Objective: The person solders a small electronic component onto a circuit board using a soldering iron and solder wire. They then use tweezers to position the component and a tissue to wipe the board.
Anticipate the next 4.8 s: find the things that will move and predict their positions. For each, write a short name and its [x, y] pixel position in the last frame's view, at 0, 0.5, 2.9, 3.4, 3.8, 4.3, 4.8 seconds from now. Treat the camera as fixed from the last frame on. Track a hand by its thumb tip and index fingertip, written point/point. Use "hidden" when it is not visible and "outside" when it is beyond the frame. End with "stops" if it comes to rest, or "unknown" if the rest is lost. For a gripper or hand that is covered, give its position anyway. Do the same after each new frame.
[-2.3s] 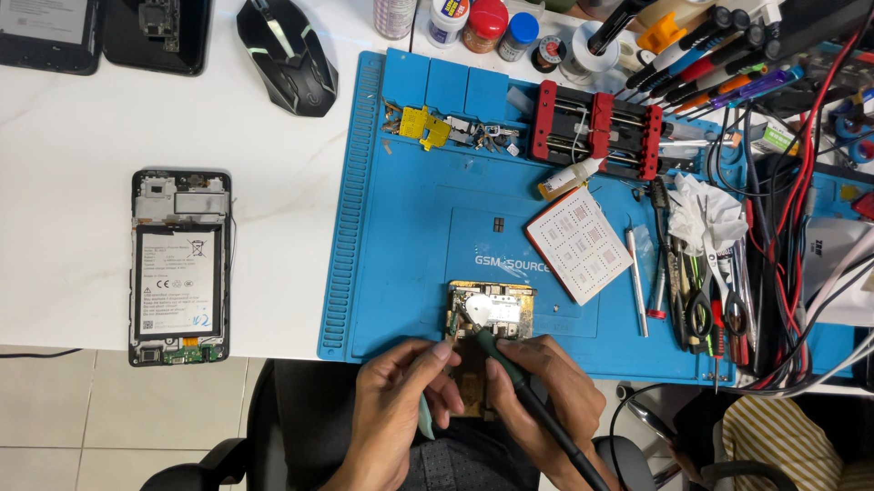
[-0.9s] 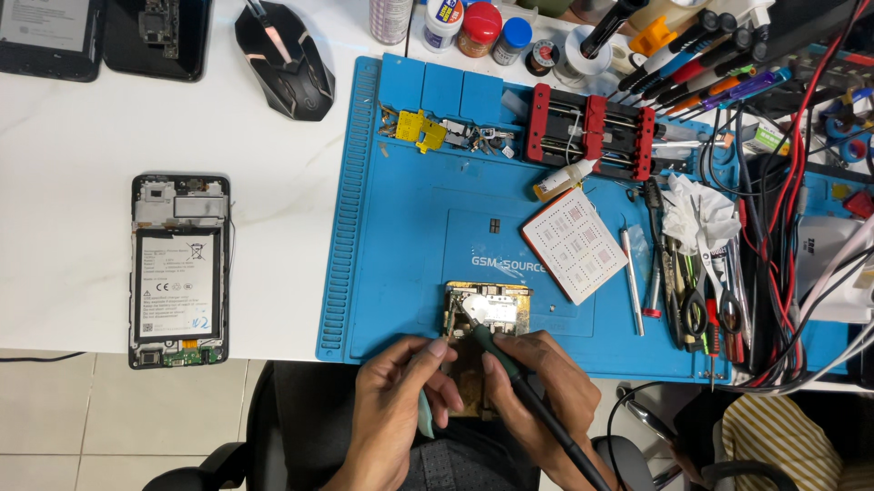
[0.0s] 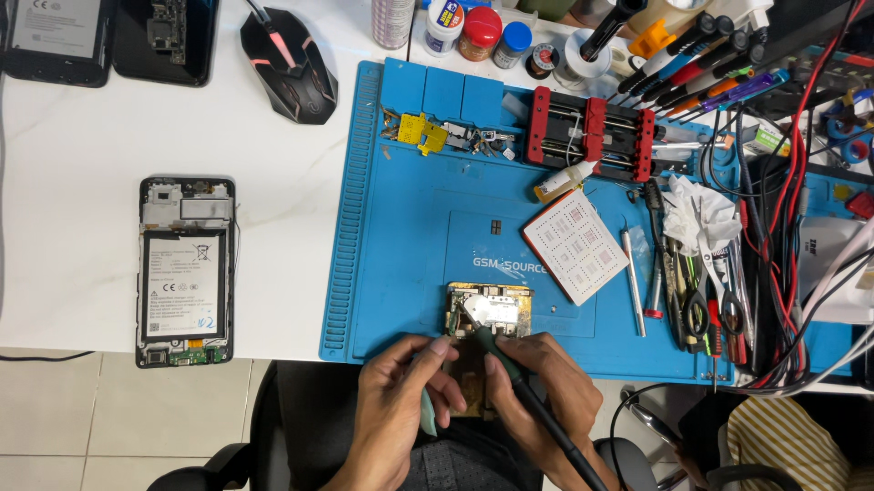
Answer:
green spool of solder wick: [427, 412] [426, 411] [263, 232] stops
brass holder with circuit board: [483, 344] [483, 344] [488, 342] [494, 343] [495, 348] [488, 331] [482, 315]
large white tissue: [701, 215] [701, 215] [701, 215] [701, 215] [701, 215] [699, 203] [838, 238]
left hand: [445, 340]/[460, 358] [441, 338]/[457, 356] [465, 421]/[457, 276] [475, 419]/[458, 275] [482, 421]/[460, 286] [505, 393]/[442, 318] [534, 427]/[450, 333]
right hand: [489, 359]/[499, 343] [485, 360]/[496, 342] outside unknown

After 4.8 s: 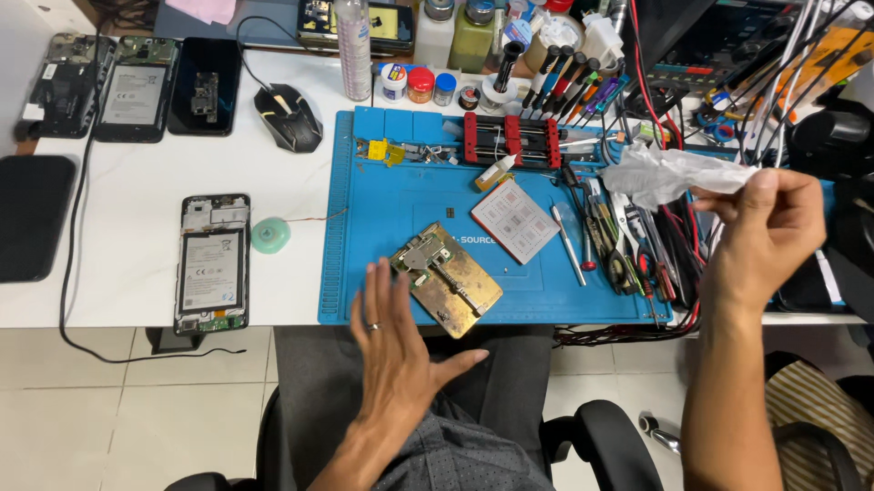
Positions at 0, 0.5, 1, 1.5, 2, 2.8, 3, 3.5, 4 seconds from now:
large white tissue: [672, 175] [624, 245] [711, 217] [468, 383] [311, 385] [280, 364] [280, 355] stops
silver craft knife: [568, 245] [568, 245] [568, 245] [568, 245] [568, 245] [587, 223] [485, 275] [434, 288] [438, 287]
black-handled scissors: [625, 252] [625, 252] [625, 252] [622, 290] [630, 276] [642, 254] stops
left hand: [487, 353]/[407, 274] [621, 268]/[649, 221] [720, 207]/[724, 200] [468, 367]/[467, 357] [278, 370]/[301, 409] [281, 351]/[311, 359] [287, 341]/[313, 353] stops
right hand: [768, 174]/[755, 190] [710, 243]/[701, 252] [753, 242]/[746, 248] [620, 292]/[617, 270] [610, 255]/[610, 245] [597, 253]/[604, 253] [515, 302]/[511, 285] [467, 312]/[456, 295] [472, 307]/[462, 294]

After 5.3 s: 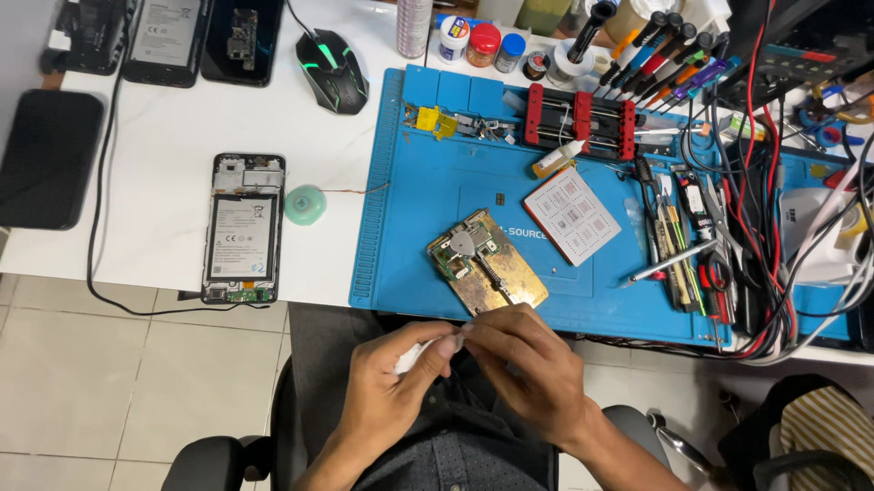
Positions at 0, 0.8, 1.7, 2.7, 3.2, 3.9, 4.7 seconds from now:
large white tissue: [415, 356] [320, 142] stops
small torn wad of tissue: hidden [559, 291] [343, 302] [436, 308] [480, 311] hidden hidden
black tweezers: hidden hidden hidden [744, 224] [520, 316] hidden hidden
left hand: [452, 345]/[458, 336] [447, 255]/[453, 193] [358, 298]/[350, 293] [448, 284]/[465, 315] [459, 293]/[469, 342] [423, 284]/[481, 283] [378, 267]/[386, 264]
right hand: [472, 349]/[470, 332] [563, 288]/[580, 272] [688, 271]/[688, 257] [780, 184]/[768, 189] [531, 334]/[527, 305] [552, 220]/[543, 217] outside

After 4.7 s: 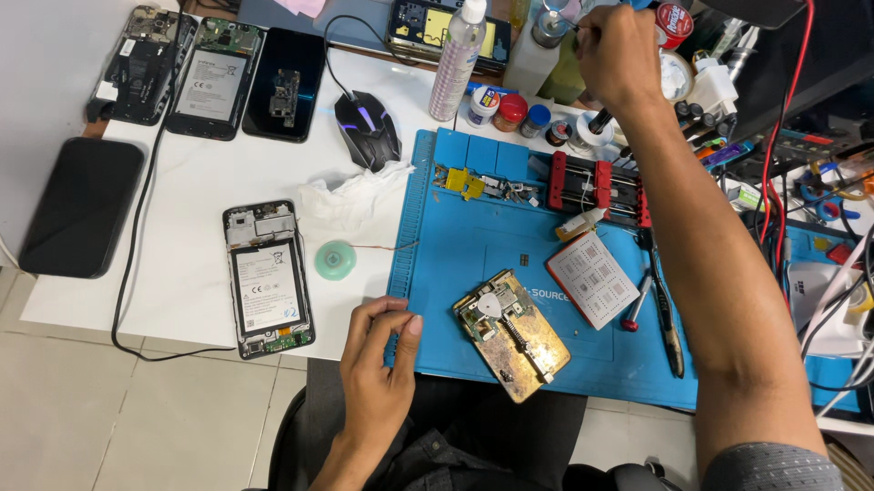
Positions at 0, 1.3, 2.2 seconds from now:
left hand: [413, 327]/[418, 323] [451, 331]/[449, 313] [448, 333]/[446, 316]
right hand: [593, 31]/[586, 50] [507, 331]/[507, 322] [508, 329]/[508, 317]

